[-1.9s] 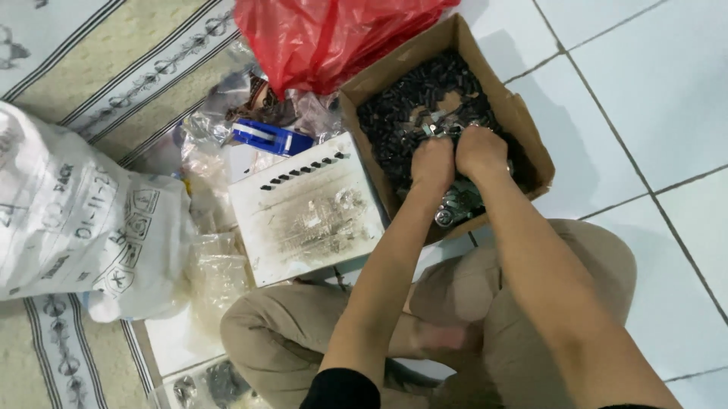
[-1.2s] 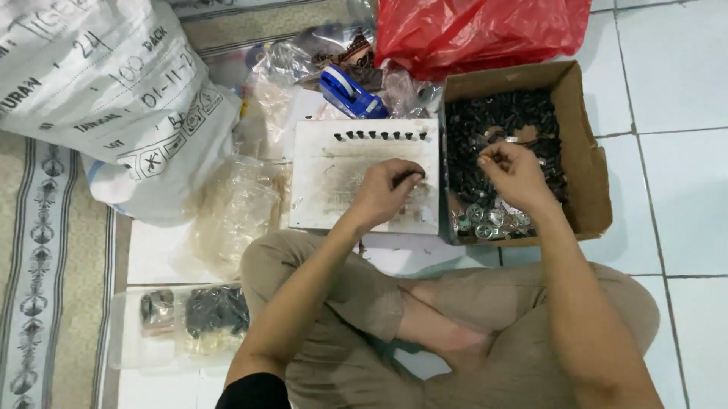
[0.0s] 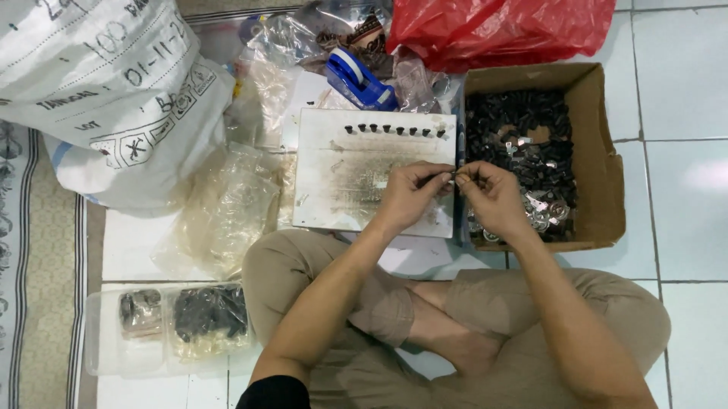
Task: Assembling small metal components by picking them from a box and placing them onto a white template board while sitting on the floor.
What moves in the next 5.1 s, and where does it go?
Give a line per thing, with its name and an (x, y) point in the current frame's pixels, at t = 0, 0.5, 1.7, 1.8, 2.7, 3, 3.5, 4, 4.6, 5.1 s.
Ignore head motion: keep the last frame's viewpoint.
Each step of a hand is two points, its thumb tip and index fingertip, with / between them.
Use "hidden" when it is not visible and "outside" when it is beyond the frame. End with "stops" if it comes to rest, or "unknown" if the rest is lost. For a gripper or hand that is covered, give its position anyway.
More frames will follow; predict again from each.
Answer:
small black clip with metal insert: (454, 174) (454, 169) (455, 171) (453, 172) (337, 124) (345, 123) (341, 126) (359, 141) stops
left hand: (445, 177)/(451, 169) (445, 173)/(450, 165) (445, 177)/(452, 170) (445, 180)/(450, 171) (430, 199)/(435, 204) (442, 195)/(442, 202) (424, 194)/(438, 205) (447, 204)/(440, 207) (494, 205)/(497, 193) (506, 149)/(507, 147)
right hand: (460, 179)/(457, 178) (460, 176)/(460, 172) (458, 179)/(459, 172) (457, 181)/(460, 174) (336, 127)/(334, 120) (344, 122)/(344, 118) (342, 132)/(339, 122) (443, 150)/(443, 135) (538, 201)/(541, 193) (547, 186)/(547, 178)

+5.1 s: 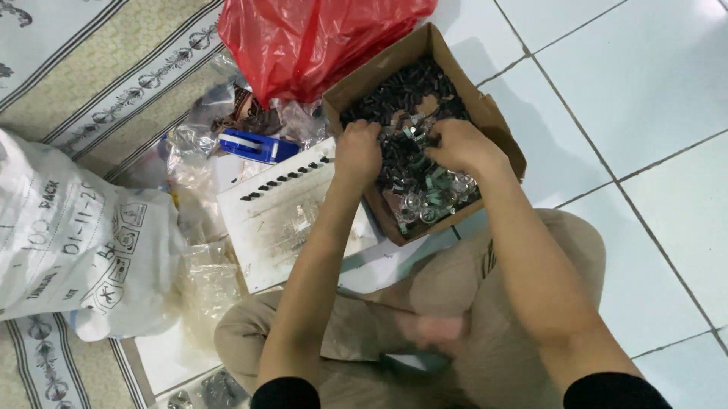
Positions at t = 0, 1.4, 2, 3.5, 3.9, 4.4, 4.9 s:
left hand: (373, 138)/(376, 135) (384, 134)/(385, 130) (392, 134)/(384, 136) (408, 136)/(408, 141) (426, 146)/(420, 147) (414, 149)/(412, 146) (417, 141)/(417, 138)
right hand: (426, 149)/(433, 136) (429, 146)/(435, 136) (427, 144)/(434, 138) (432, 147)/(436, 136) (435, 148)/(431, 144) (441, 140)/(440, 137) (447, 139)/(446, 133)

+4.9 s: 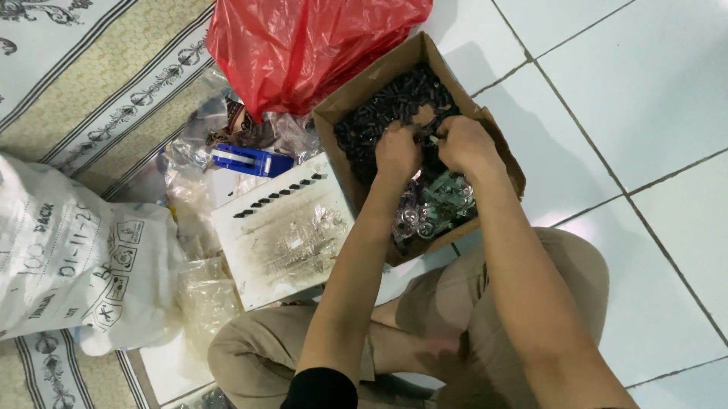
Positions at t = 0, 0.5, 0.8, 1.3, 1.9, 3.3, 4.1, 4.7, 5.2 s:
left hand: (414, 142)/(415, 138) (371, 131)/(375, 135) (375, 133)/(374, 125) (376, 137)/(376, 139) (377, 134)/(377, 137) (416, 139)/(410, 123) (280, 221)/(288, 208) (284, 214)/(281, 203) (280, 212)/(277, 201)
right hand: (444, 140)/(444, 133) (442, 140)/(444, 131) (437, 141)/(442, 135) (432, 144)/(440, 136) (429, 145)/(439, 138) (437, 125)/(438, 122) (340, 195)/(337, 188) (282, 210)/(282, 209) (283, 211)/(282, 206)

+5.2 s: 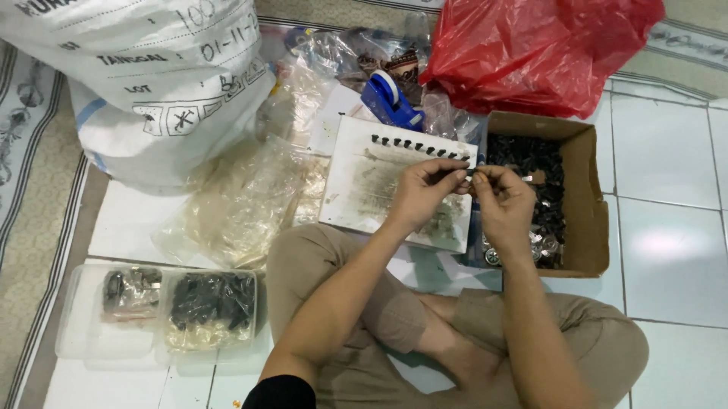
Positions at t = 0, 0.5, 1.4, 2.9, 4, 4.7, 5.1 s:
small black clip with metal insert: (470, 172) (472, 166) (435, 124) (369, 130) (389, 115) stops
left hand: (461, 173)/(465, 164) (464, 174)/(466, 163) (434, 131)/(434, 122) (375, 164)/(361, 135) (477, 179)/(475, 170) (504, 191)/(505, 192) (486, 195)/(486, 199)
right hand: (477, 176)/(476, 172) (477, 171)/(474, 171) (448, 128)/(447, 125) (377, 134)/(372, 129) (531, 251)/(533, 247) (505, 220)/(506, 218) (516, 214)/(515, 212)

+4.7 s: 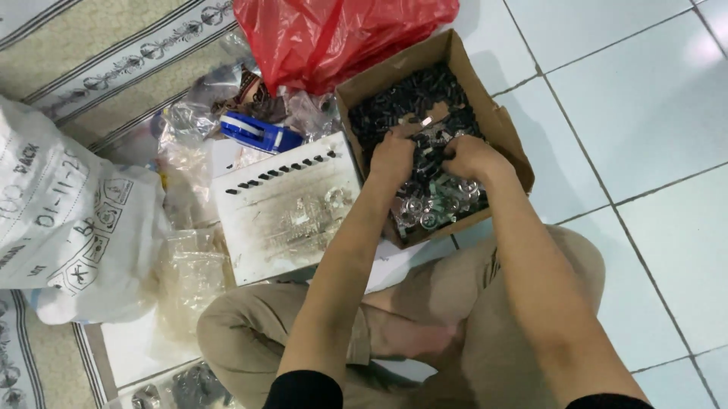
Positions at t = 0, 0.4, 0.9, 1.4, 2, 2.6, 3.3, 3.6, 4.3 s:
left hand: (408, 151)/(412, 148) (404, 158)/(408, 160) (404, 144)/(406, 138) (419, 141)/(419, 140) (424, 154)/(424, 145) (422, 154)/(424, 145) (424, 147)/(428, 143) (425, 148)/(423, 155) (418, 145)/(422, 141)
right hand: (440, 165)/(447, 155) (445, 153)/(450, 145) (442, 151)/(445, 145) (433, 144)/(432, 143) (429, 147)/(435, 147) (430, 150)/(432, 149) (434, 140)/(436, 138) (436, 145)/(438, 144) (434, 134)/(435, 134)

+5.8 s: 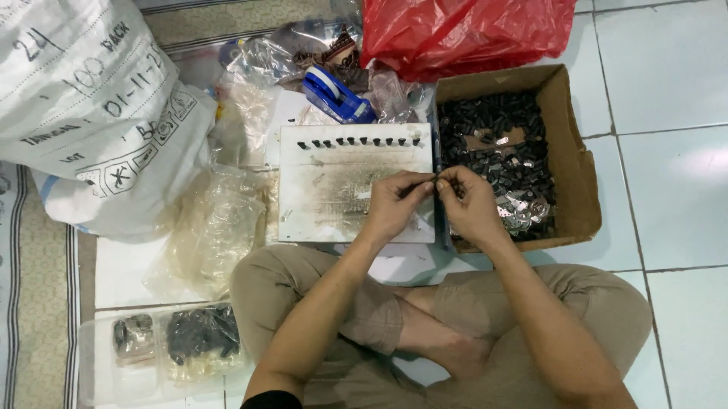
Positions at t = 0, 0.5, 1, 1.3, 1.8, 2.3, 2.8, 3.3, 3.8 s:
small black clip with metal insert: (436, 178) (431, 175) (417, 159) stops
left hand: (430, 184)/(433, 175) (423, 182)/(426, 172) (407, 185)/(402, 161) (407, 187)/(403, 162) (414, 188)/(407, 162) (451, 189)/(458, 183) (475, 178)/(475, 182) (478, 181)/(479, 179) (492, 167)/(492, 159)
right hand: (443, 185)/(438, 184) (434, 186)/(433, 177) (417, 161)/(417, 156) (416, 163)/(416, 158) (430, 163)/(432, 151) (538, 211)/(545, 200) (515, 198)/(514, 190) (517, 183)/(517, 176) (515, 183)/(512, 178)

